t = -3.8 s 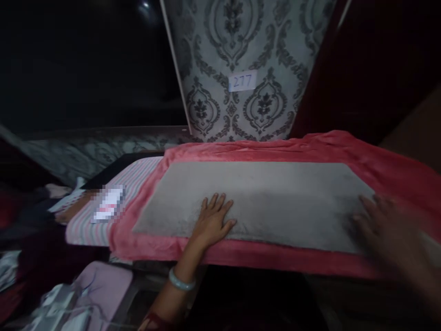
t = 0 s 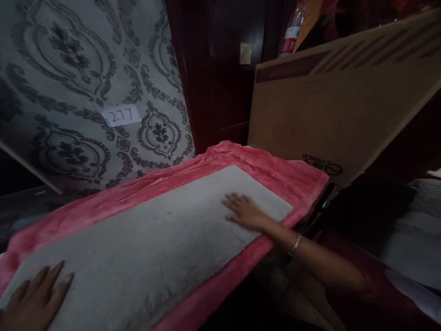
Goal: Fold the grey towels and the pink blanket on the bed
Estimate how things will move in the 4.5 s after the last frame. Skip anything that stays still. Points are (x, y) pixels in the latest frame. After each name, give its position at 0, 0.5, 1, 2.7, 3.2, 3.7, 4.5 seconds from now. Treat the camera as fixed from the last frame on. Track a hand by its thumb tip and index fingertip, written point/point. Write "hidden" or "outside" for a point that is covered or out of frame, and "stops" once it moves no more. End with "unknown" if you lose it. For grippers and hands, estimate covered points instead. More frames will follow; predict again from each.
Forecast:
grey towel: (148, 244) (148, 244) (154, 241) (146, 247) (164, 246) (167, 240) (168, 236)
right hand: (227, 220)/(223, 204) (265, 194)/(265, 186) (256, 187)/(253, 183) (233, 160)/(237, 164) (232, 165)/(236, 166) (231, 162)/(235, 165) (257, 180)/(259, 184)

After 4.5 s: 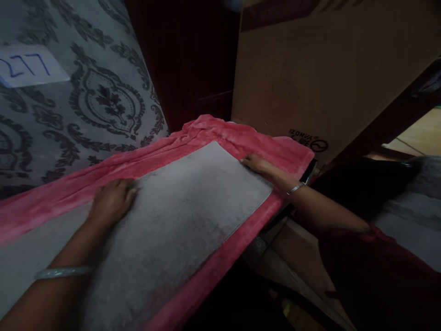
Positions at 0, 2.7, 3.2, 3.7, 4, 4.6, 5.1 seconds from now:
grey towel: (141, 230) (183, 210) (204, 200) (198, 206) (200, 204) (202, 197) (205, 196)
left hand: (135, 189)/(134, 182) outside (130, 270)/(138, 235) (25, 323)/(37, 289) (48, 310)/(54, 281) (63, 300)/(62, 274) (66, 295)/(62, 275)

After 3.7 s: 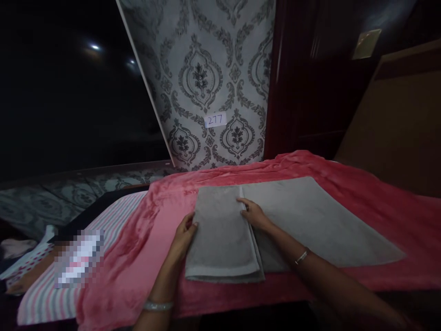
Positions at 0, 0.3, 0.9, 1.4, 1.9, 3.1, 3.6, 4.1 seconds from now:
grey towel: (272, 225) (275, 224) (277, 221) (280, 223) (282, 225) (274, 226) (269, 222) (220, 234)
left hand: (198, 222)/(196, 213) (203, 223)/(199, 214) (207, 224)/(200, 213) (203, 224)/(199, 214) (203, 225)/(197, 214) (204, 206)/(201, 201) unknown
right hand: (242, 211)/(237, 198) (250, 210)/(242, 198) (250, 217)/(249, 202) (252, 217)/(249, 203) (254, 216)/(251, 204) (205, 279)/(201, 246) (232, 256)/(217, 239) (192, 286)/(185, 262)

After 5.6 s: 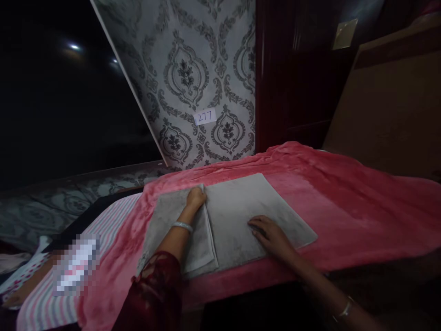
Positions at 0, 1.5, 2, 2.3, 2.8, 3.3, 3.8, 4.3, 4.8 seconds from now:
grey towel: (224, 223) (216, 230) (187, 234) (177, 235) (181, 237) (183, 234) (196, 213) (241, 229) (241, 226)
left hand: (204, 196)/(202, 197) (213, 227)/(214, 216) (180, 206)/(184, 201) (161, 214)/(167, 216) (159, 228)/(158, 230) (162, 224)/(158, 225) (168, 200)/(167, 195) (210, 226)/(208, 222) (198, 200)/(193, 204)
right hand: (255, 233)/(246, 226) (286, 210)/(280, 205) (199, 193)/(195, 187) (147, 245)/(150, 241) (216, 213)/(215, 208) (205, 217)/(206, 207) (220, 185)/(213, 174) (262, 204)/(258, 193) (241, 267)/(229, 242)

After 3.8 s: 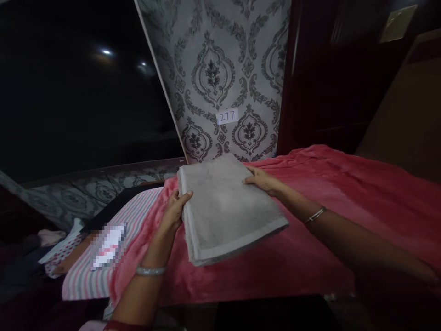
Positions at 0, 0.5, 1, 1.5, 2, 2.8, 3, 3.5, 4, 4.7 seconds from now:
grey towel: (224, 207) (264, 229) (265, 225) (266, 226) (265, 226) (263, 230) stops
left hand: (193, 193)/(191, 189) (232, 222)/(227, 219) (217, 196)/(212, 200) (215, 197)/(211, 201) (215, 197)/(210, 202) (241, 205)/(237, 193) unknown
right hand: (243, 183)/(236, 172) (285, 206)/(280, 194) (263, 267)/(251, 240) (261, 259)/(250, 238) (254, 288)/(239, 249) (248, 242)/(241, 222) (257, 263)/(246, 236) (244, 213)/(240, 198) (260, 244)/(254, 222) (262, 215)/(265, 199)

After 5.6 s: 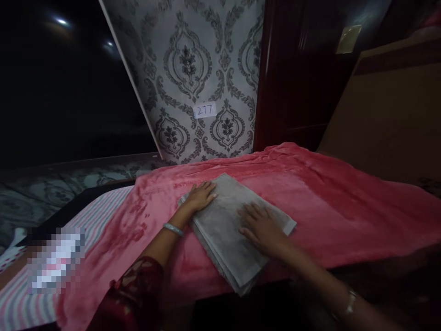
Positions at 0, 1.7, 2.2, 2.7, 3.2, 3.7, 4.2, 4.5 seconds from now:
grey towel: (234, 225) (232, 212) (230, 201) (227, 220) stops
left hand: (216, 195)/(216, 185) (179, 207)/(189, 199) (168, 158)/(167, 157) unknown
right hand: (238, 229)/(236, 212) (263, 231)/(240, 220) unknown

